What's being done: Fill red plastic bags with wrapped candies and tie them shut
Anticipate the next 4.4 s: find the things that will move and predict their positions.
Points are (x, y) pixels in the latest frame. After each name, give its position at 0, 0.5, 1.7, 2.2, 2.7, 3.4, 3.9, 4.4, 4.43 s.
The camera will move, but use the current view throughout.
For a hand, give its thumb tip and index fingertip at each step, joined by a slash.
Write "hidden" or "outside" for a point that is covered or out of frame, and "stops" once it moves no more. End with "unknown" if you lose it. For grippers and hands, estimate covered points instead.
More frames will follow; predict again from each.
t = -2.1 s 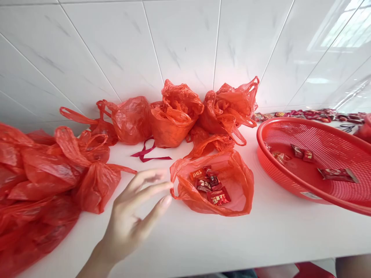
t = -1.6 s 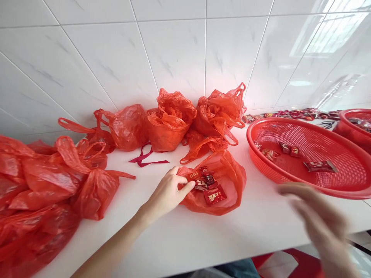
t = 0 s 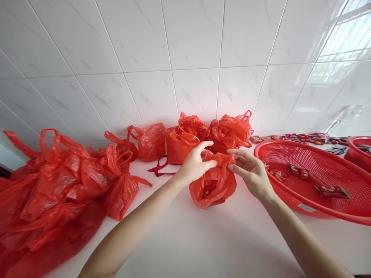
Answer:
red plastic bag filled with candies: (213, 182) (213, 172) (221, 189) (223, 187) (219, 186) (218, 173) (208, 173) (205, 171) (205, 172)
left hand: (217, 159)/(214, 142) (214, 138)/(216, 126) (227, 149)/(230, 142) (219, 178)/(227, 176) (216, 162)/(216, 154) (215, 141)/(218, 147) (195, 151)/(191, 157) (198, 142)/(194, 150) (202, 141)/(198, 149)
right hand: (229, 165)/(226, 154) (225, 163)/(216, 152) (216, 154)/(217, 164) (214, 150)/(208, 158) (214, 151)/(218, 163) (219, 148)/(209, 137) (225, 158)/(218, 163) (216, 156)/(216, 166) (214, 157)/(213, 166)

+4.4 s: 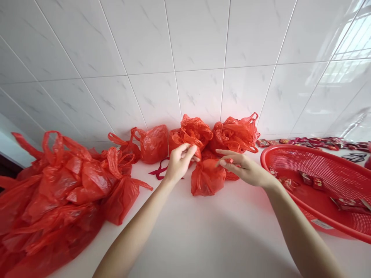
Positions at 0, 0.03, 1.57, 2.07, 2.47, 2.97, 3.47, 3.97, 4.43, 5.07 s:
red plastic bag filled with candies: (208, 177) (208, 178) hidden hidden (31, 184) hidden hidden hidden hidden hidden
thin red plastic bag: (195, 126) (195, 126) (195, 126) (195, 126) (195, 126) (195, 126) (195, 126) (197, 127) (193, 111) (235, 165)
right hand: (220, 163)/(220, 173) (218, 164)/(217, 173) (234, 196)/(229, 195) (230, 201)/(225, 203) (228, 207)/(223, 208) (227, 208)/(220, 207) (228, 206)/(219, 208) (229, 201)/(221, 204) (229, 202)/(222, 205) (235, 197)/(238, 169)

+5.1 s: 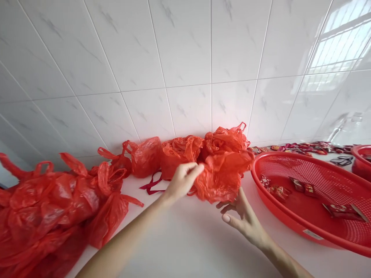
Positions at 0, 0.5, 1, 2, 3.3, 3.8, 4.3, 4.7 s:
thin red plastic bag: (221, 176) (220, 211) (213, 221) (209, 246) (209, 231) (200, 207) (210, 234) (210, 196)
crumpled empty red plastic bag: (216, 180) (216, 180) (209, 158) (196, 158) (176, 135) stops
left hand: (203, 164)/(192, 176) (203, 181)/(200, 163) (195, 161)/(200, 158) (203, 185)/(206, 176) (176, 135)/(180, 133) unknown
right hand: (223, 210)/(227, 179) (225, 203)/(230, 206) (224, 214)/(229, 216) (222, 232)/(224, 232) (220, 217)/(219, 221) (221, 218)/(217, 219) (227, 200)/(224, 201) (225, 204)/(221, 199)

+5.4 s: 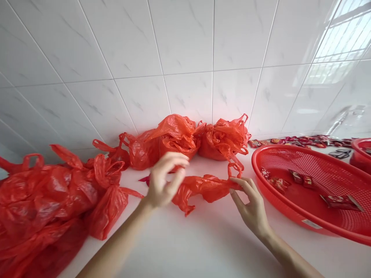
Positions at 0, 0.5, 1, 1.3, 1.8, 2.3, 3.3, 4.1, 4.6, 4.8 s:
thin red plastic bag: (202, 190) (212, 180) (225, 173) (228, 187) (218, 196) (215, 198) (215, 196) (215, 195) (212, 191) (216, 193)
left hand: (184, 171)/(190, 170) (201, 173)/(199, 177) (189, 188)/(202, 164) (194, 183)/(205, 182) (203, 190)/(204, 199) (200, 189)/(198, 175) (204, 200)/(198, 214) (196, 194)/(200, 193) (198, 198)/(196, 197) (197, 206)/(200, 200)
right hand: (234, 188)/(230, 181) (233, 195)/(230, 199) (242, 202)/(238, 188) (244, 198)/(239, 184) (225, 198)/(220, 198) (219, 215)/(227, 227) (225, 202)/(229, 212) (232, 206)/(227, 204) (235, 200)/(229, 203) (245, 196)/(241, 200)

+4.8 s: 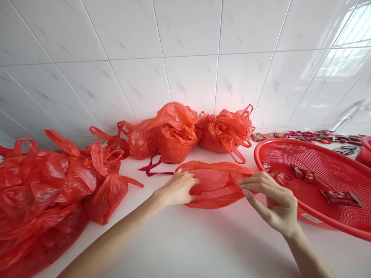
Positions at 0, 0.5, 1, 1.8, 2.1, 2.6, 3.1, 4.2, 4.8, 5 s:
thin red plastic bag: (214, 185) (214, 188) (213, 189) (215, 192) (219, 192) (219, 192) (218, 192) (219, 194) (218, 194) (215, 193)
handful of wrapped candies: (305, 179) (305, 179) (305, 179) (305, 179) (305, 179) (308, 180) (280, 168) hidden (236, 171) (217, 182)
red and gold candy packet: (281, 177) (281, 177) (281, 177) (281, 177) (281, 177) (281, 177) hidden hidden (242, 176) (224, 184)
left hand: (195, 196)/(198, 191) (195, 199)/(204, 195) (196, 191)/(206, 193) (201, 199)/(205, 183) (200, 193)/(199, 175) (197, 188)/(196, 172) (198, 188)/(197, 172) (197, 187)/(197, 173) (200, 193)/(198, 173) (198, 194)/(198, 174)
right hand: (245, 189)/(241, 192) (223, 192)/(218, 196) (224, 200)/(226, 190) (218, 198)/(215, 196) (277, 170)/(269, 155) (336, 203)/(309, 194) (275, 168)/(277, 160) unknown

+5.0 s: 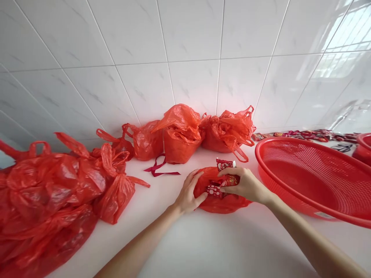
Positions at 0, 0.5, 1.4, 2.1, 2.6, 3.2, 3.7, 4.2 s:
handful of wrapped candies: (222, 180) (222, 190) stops
red and gold candy packet: (231, 181) (233, 188) (232, 187) (229, 189) (230, 189) (230, 186) (234, 174) (237, 170)
left hand: (205, 192)/(204, 173) (196, 186)/(199, 171) (223, 185)/(224, 186) (220, 181)/(221, 187) (224, 183)/(221, 191) (217, 182)/(219, 188) (210, 197)/(217, 181) (213, 189)/(215, 179)
right hand: (220, 189)/(218, 179) (226, 201)/(218, 167) (229, 188)/(225, 165) (233, 180)/(230, 179) (235, 176)/(232, 176) (237, 173)/(238, 173) (241, 169)/(244, 170) (242, 168)/(245, 168)

